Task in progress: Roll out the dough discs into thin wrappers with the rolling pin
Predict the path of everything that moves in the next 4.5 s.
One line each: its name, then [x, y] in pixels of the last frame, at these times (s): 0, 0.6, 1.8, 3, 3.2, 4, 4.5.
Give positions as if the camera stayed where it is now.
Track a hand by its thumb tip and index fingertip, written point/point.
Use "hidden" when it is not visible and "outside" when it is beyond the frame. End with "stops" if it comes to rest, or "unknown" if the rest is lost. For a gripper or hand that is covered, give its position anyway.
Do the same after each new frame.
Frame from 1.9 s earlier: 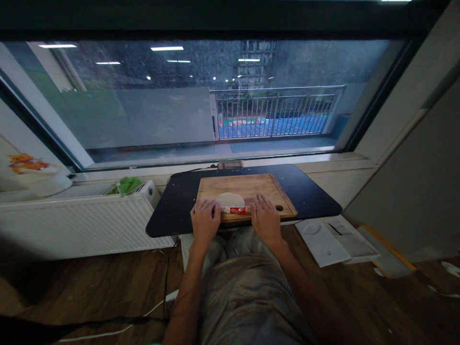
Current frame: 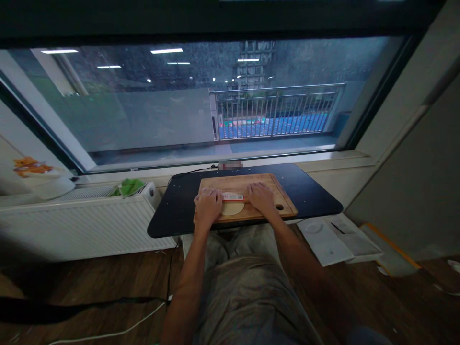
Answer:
left hand: [219, 192]/[220, 194] [218, 196]/[218, 200] [218, 188]/[217, 194] [218, 187]/[218, 190] [218, 190]/[216, 195] [217, 183]/[216, 178] [216, 195]/[215, 193]

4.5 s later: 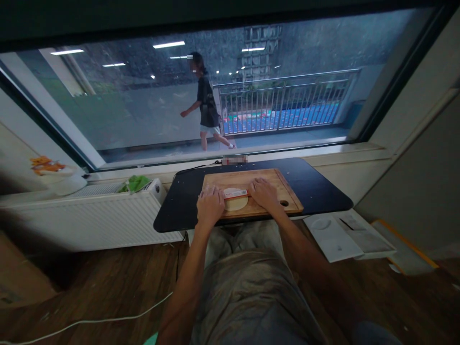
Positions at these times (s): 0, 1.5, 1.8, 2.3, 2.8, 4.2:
left hand: [220, 191]/[219, 190] [218, 191]/[217, 190] [215, 189]/[209, 184] [209, 191]/[208, 184] [208, 194]/[211, 191] [212, 198]/[215, 192]

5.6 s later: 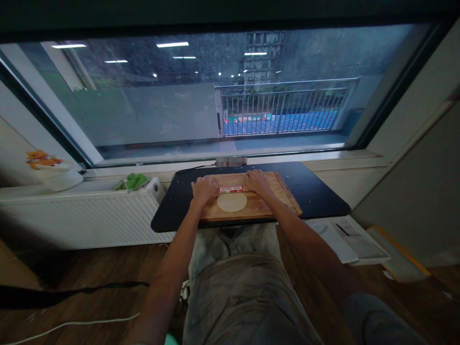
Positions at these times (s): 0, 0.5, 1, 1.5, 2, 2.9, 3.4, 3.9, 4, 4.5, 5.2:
left hand: [211, 181]/[213, 180] [210, 179]/[212, 179] [210, 175]/[209, 178] [213, 180]/[214, 182] [215, 186]/[216, 185] [218, 195]/[219, 194] [219, 198]/[220, 193] [221, 190]/[219, 185] [221, 190]/[219, 186] [222, 192]/[220, 194] [222, 194]/[221, 195]
right hand: [247, 176]/[248, 177] [248, 175]/[247, 176] [246, 173]/[246, 175] [245, 180]/[243, 180] [246, 182]/[243, 181] [251, 192]/[248, 189] [252, 195]/[250, 188] [245, 185]/[246, 188] [245, 184]/[246, 187] [247, 189]/[244, 191] [247, 196]/[245, 190]

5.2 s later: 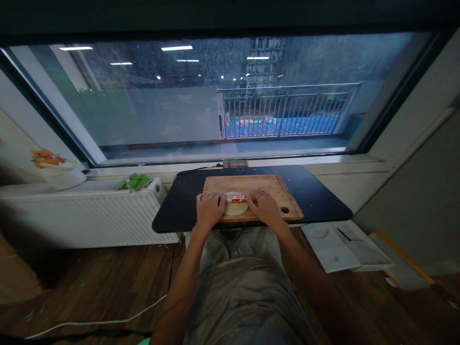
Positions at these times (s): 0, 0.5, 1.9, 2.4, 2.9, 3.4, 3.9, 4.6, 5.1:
wooden rolling pin with red and white label: [234, 198] [234, 201] [237, 176] [239, 172] [237, 173] [238, 174] [235, 173] [228, 181] [237, 172]
left hand: [223, 195]/[222, 197] [224, 196]/[223, 199] [235, 195]/[234, 192] stops
right hand: [248, 198]/[246, 192] [248, 205]/[247, 194] [250, 188]/[248, 185] [242, 189]/[242, 186] [239, 191]/[241, 190] [242, 191]/[243, 189] [242, 191]/[240, 187] [240, 194]/[238, 188] [244, 190]/[241, 186]

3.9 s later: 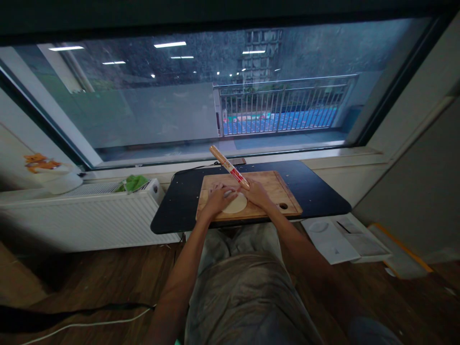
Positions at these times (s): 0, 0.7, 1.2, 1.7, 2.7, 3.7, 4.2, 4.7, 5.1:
wooden rolling pin with red and white label: [233, 171] [226, 179] [235, 170] [237, 170] [240, 170] [240, 170] [237, 173] [246, 169] [241, 172]

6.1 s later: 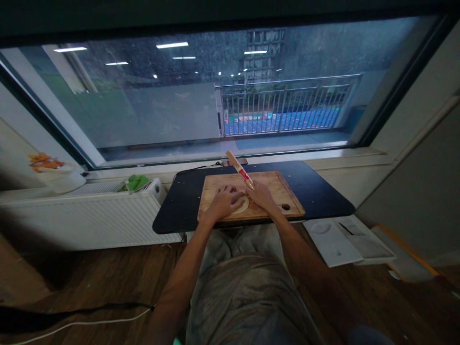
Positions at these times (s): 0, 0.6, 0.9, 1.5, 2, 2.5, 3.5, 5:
wooden rolling pin with red and white label: [242, 172] [245, 171] [242, 172] [238, 173] [239, 173] [237, 173] [236, 174] [235, 189]
left hand: [242, 200]/[244, 195] [242, 200]/[241, 196] [242, 200]/[241, 196] [241, 198]/[240, 196] [239, 195]/[239, 197] [235, 193]/[238, 194] [224, 189]/[228, 180] [221, 184]/[220, 187]

